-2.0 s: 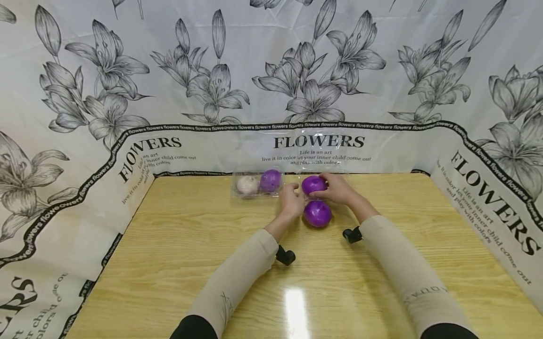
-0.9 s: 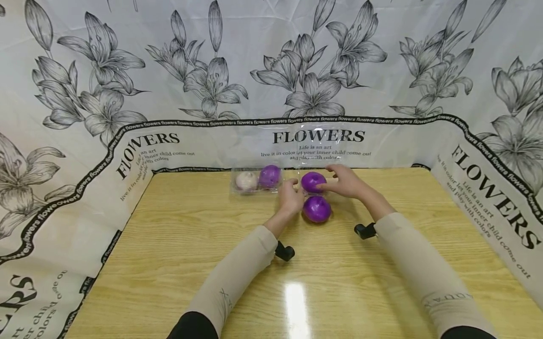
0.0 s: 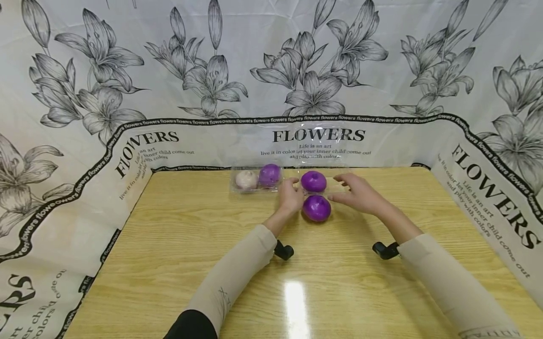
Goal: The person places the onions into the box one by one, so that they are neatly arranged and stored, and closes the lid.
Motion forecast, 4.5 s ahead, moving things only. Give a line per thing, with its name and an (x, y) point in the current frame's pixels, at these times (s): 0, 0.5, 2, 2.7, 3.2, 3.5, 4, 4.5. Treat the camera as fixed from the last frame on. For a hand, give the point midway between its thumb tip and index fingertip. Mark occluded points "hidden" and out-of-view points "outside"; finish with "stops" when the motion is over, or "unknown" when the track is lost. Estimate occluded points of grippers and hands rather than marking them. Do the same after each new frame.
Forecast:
purple onion: (316, 208) (316, 208) (316, 210) (325, 203) (337, 189) (343, 181) (342, 180) (339, 178)
right hand: (339, 187) (339, 196) (321, 209) (333, 202) (343, 188) (350, 180) (348, 179) (346, 177)

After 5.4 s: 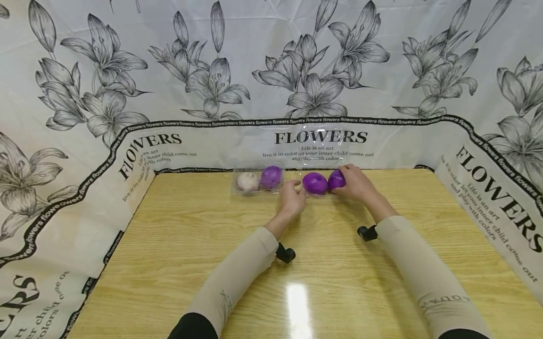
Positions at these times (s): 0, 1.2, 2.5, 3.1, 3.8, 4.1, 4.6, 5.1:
right hand: (344, 178) (355, 142) (366, 162) (369, 170) (368, 180) (368, 183) (364, 189) (363, 188)

